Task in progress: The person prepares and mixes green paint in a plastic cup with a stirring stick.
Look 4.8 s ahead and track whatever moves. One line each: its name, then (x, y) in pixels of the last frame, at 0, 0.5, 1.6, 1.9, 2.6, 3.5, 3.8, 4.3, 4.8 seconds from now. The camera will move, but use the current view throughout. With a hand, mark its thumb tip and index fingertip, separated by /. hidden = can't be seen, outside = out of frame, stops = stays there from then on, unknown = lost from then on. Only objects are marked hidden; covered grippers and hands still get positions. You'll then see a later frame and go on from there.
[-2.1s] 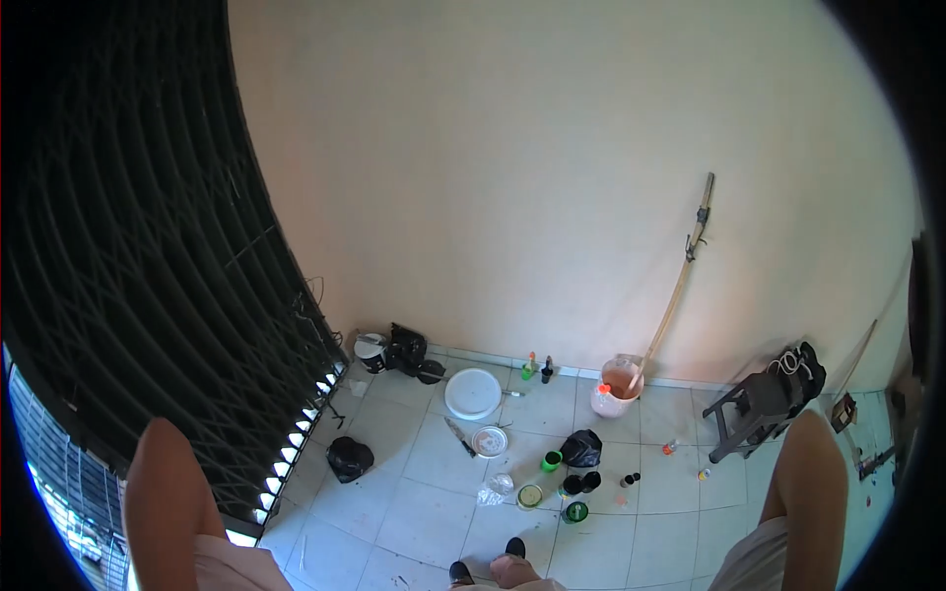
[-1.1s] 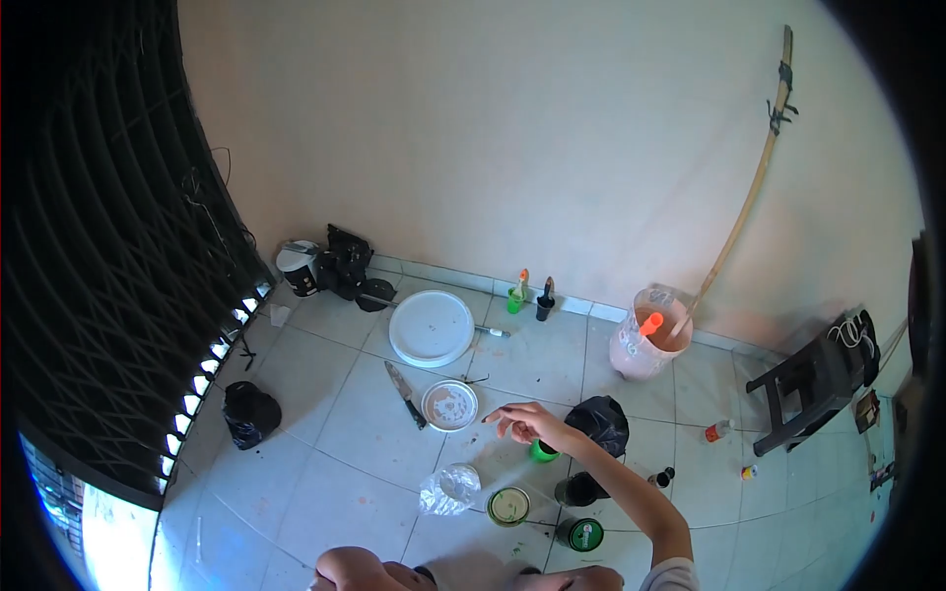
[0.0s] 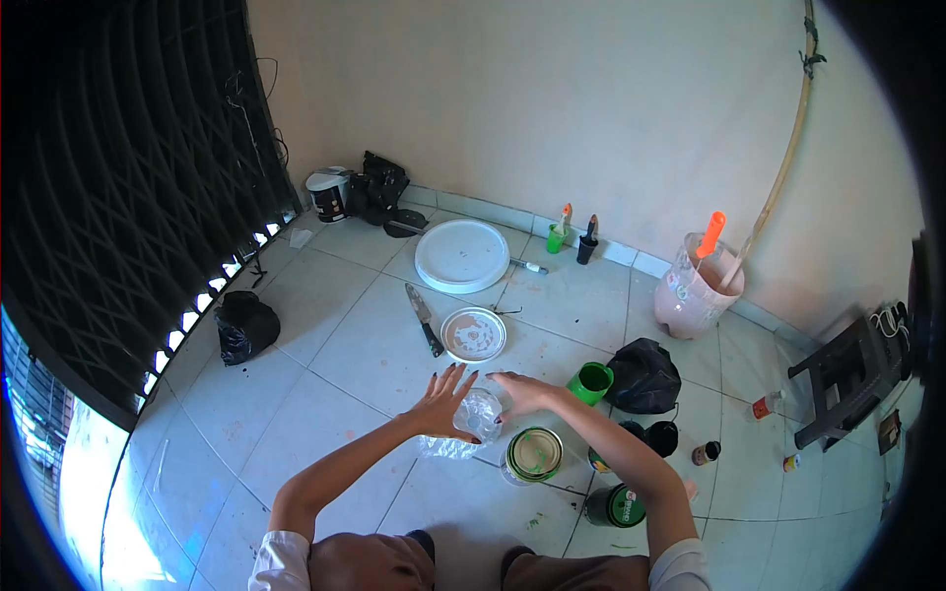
green paint can: (532, 457) (532, 457) (523, 455) (523, 455) (506, 478) (514, 481) (518, 478) stops
round paint can lid with green underside: (535, 452) (535, 452) (527, 447) (527, 448) (509, 471) (522, 470) (546, 459) (592, 468) (594, 470)
left hand: (474, 445)/(473, 373) (491, 432)/(490, 379) (491, 493)/(495, 467) (491, 490)/(493, 463) (516, 506)/(500, 451) (520, 507)/(505, 454) (519, 506)/(507, 451) (522, 503)/(506, 446) (520, 503)/(503, 445)
right hand: (502, 428)/(490, 381) (544, 464)/(546, 407) (514, 462)/(529, 420) (513, 463)/(524, 424) (496, 485)/(500, 447) (516, 484)/(504, 445) (548, 467)/(533, 429) (618, 470)/(609, 439) (630, 466)/(603, 436)

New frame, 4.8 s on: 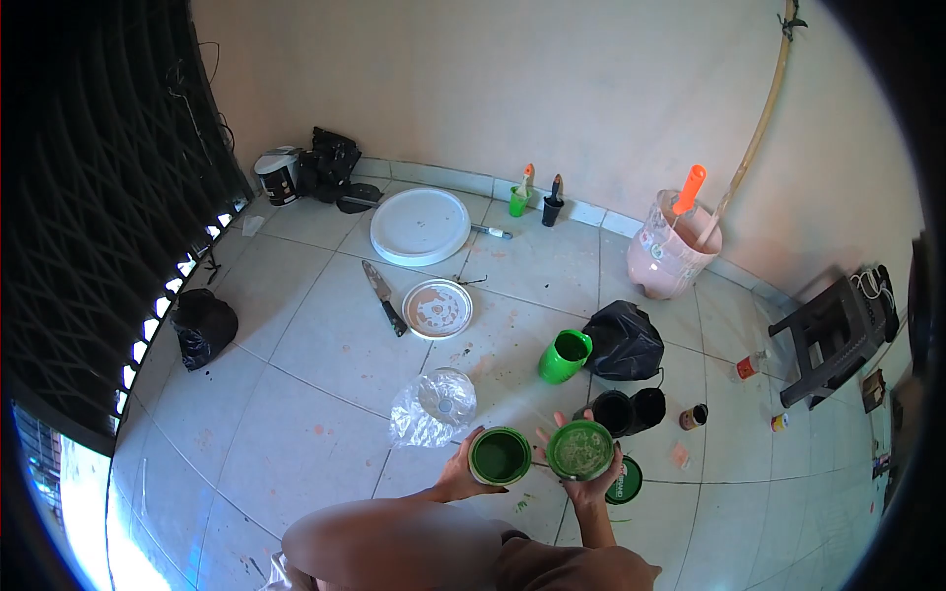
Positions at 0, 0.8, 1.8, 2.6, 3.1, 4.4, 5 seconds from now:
round paint can lid with green underside: (581, 451) (533, 469) (572, 441) (469, 415) (374, 366) (499, 428) (513, 443)
left hand: (504, 489)/(479, 427) (514, 520)/(543, 417) (492, 447)/(512, 449) (418, 413)/(435, 409) (337, 379)/(345, 376) (459, 425)/(472, 418) (483, 442)/(493, 434)
right hand: (620, 444)/(587, 412) (576, 441)/(537, 423) (614, 446)/(593, 396) (629, 433)/(588, 394) (594, 472)/(576, 434) (521, 487)/(556, 414) (504, 476)/(527, 394)

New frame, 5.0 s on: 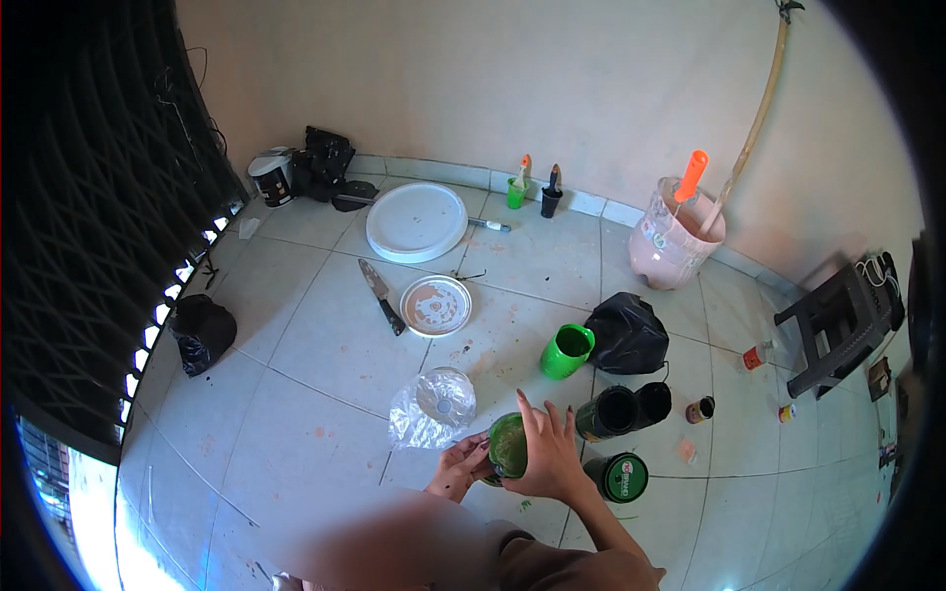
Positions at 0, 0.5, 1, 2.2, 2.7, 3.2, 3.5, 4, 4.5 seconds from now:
green paint can: (500, 458) (500, 458) (500, 458) (500, 458) (503, 457) (499, 458) (502, 457) (497, 464) (500, 478)
round paint can lid with green underside: (513, 445) (500, 382) (508, 394) stops
left hand: (482, 444)/(493, 435) (390, 409)/(391, 397) (402, 418)/(401, 400) (480, 489)/(475, 452) (473, 496)/(467, 445) (442, 480)/(445, 445) (435, 474)/(443, 449) (437, 474)/(446, 449) (440, 482)/(449, 457)
right hand: (505, 478)/(526, 394) (502, 412)/(498, 344) (504, 373)/(514, 333) (577, 427)/(544, 376) (485, 490)/(520, 432) (499, 482)/(520, 410) (501, 488)/(521, 413) (503, 502)/(512, 408) (506, 521)/(508, 436)

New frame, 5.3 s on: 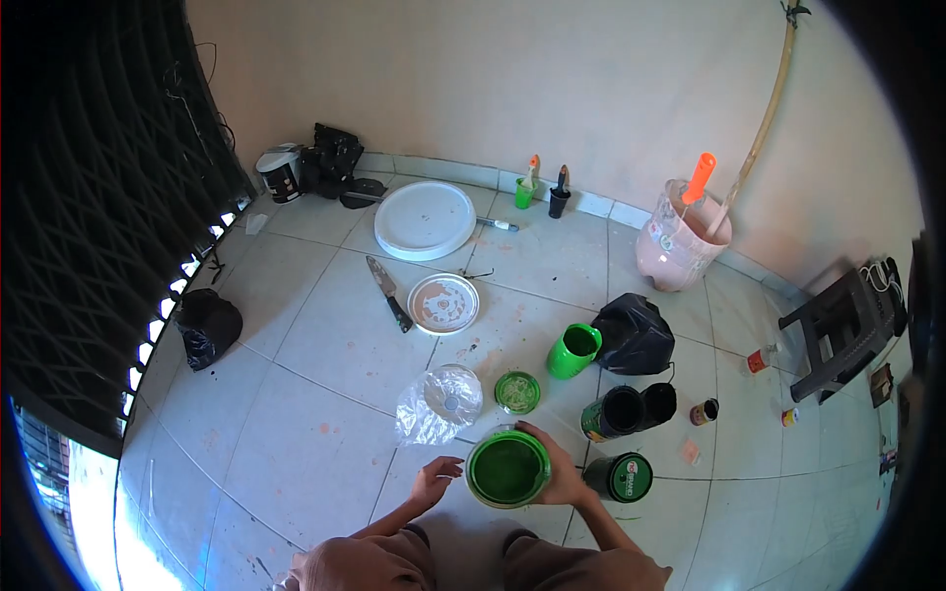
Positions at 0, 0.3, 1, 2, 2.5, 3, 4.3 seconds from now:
green paint can: (507, 468) (500, 469) (514, 469) (517, 451) stops
clear plastic bag: (438, 405) (438, 405) (438, 405) (439, 407) (433, 401) (450, 384) (452, 341)
left hand: (446, 481)/(460, 459) (447, 481)/(459, 461) (436, 483)/(455, 462) (416, 409)/(409, 408) (409, 386)/(416, 379) (471, 417)/(431, 373) (470, 413)/(430, 378)
right hand: (514, 500)/(523, 426) (506, 499)/(518, 426) (521, 501)/(520, 426) (544, 460)/(568, 420) (446, 415)/(454, 388) (451, 388)/(448, 380) (446, 358)/(440, 368)

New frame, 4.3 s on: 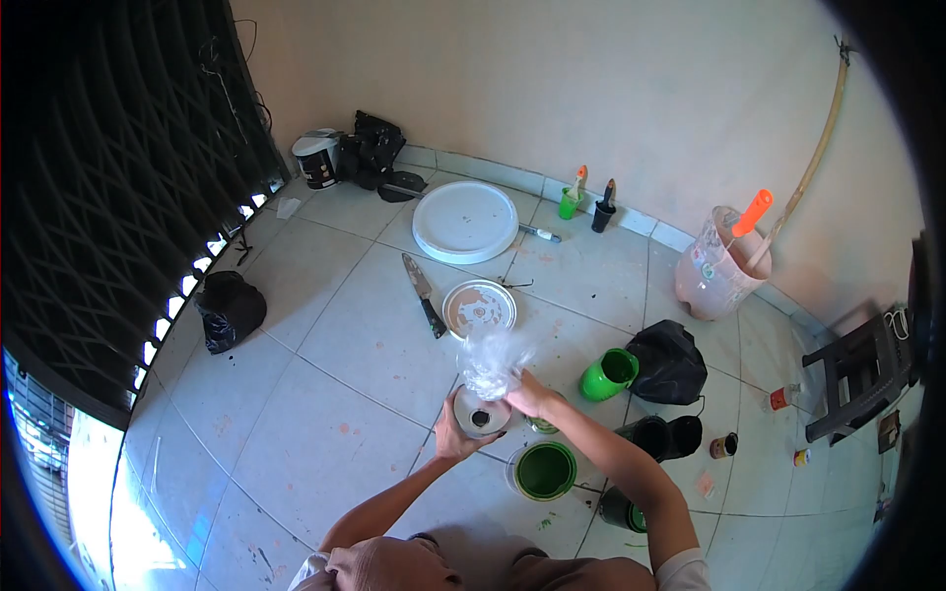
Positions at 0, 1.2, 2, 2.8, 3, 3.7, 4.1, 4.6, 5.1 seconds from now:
clear plastic bag: (492, 359) (483, 378) (468, 390) stops
green thinner can with silver top: (482, 412) (470, 430) (544, 429) (563, 422) (576, 415) (569, 425) stops
left hand: (500, 432)/(462, 391) (491, 452)/(446, 409) (550, 452)/(525, 404) (538, 461)/(531, 397) (518, 462)/(502, 406) (481, 456)/(467, 418) (481, 457)/(469, 420) (483, 460)/(471, 423) (490, 462)/(481, 420)
right hand: (484, 375)/(476, 384) (509, 390)/(514, 382) (572, 447)/(548, 369) (589, 436)/(580, 362) (596, 441)/(593, 363) (582, 464)/(581, 392) (580, 470)/(579, 397) unknown

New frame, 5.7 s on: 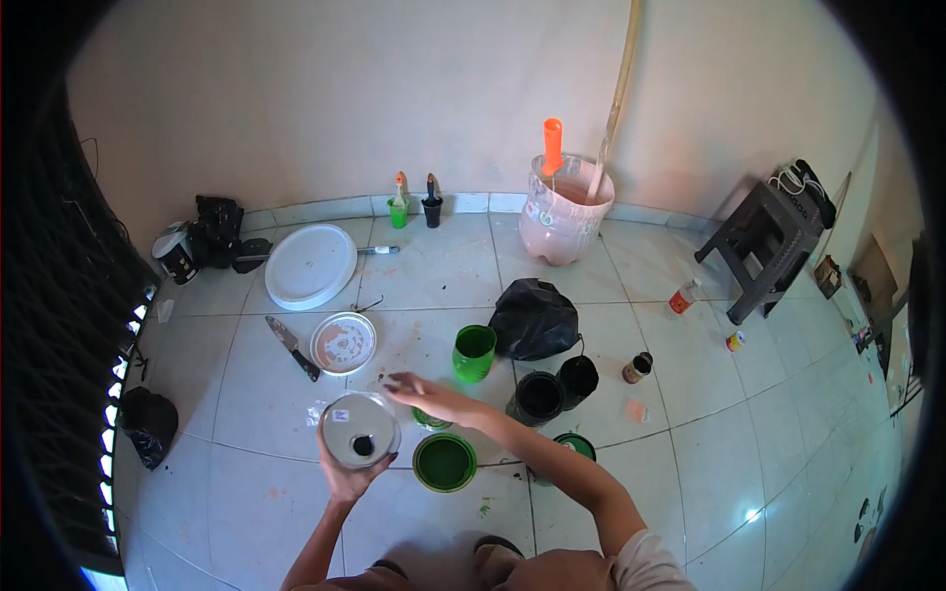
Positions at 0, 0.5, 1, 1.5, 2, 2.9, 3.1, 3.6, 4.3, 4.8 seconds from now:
green thinner can with silver top: (359, 430) (347, 472) (349, 470) (349, 471) (352, 465) (361, 459) stops
black plastic cup: (576, 380) (576, 380) (575, 375) (576, 357) stops
thin stirring stick: (582, 347) (581, 346) (588, 346) (583, 326) (576, 312) (581, 320) (581, 320) (581, 320) hidden hidden
left hand: (392, 457)/(330, 412) (375, 487)/(319, 462) (379, 487)/(321, 463) (377, 487)/(326, 467) (383, 481)/(331, 458) (387, 479)/(341, 455) (385, 481)/(345, 460) (379, 481)/(343, 461) (387, 480)/(346, 458) (391, 480)/(334, 451)
right hand: (394, 396)/(393, 378) (573, 338)/(584, 340) (591, 337)/(597, 341) (580, 318)/(587, 324) (574, 303)/(577, 299) (557, 384)/(560, 356) (564, 389)/(574, 355) (545, 478)/(593, 426) (541, 476)/(583, 417) (540, 476)/(566, 422)

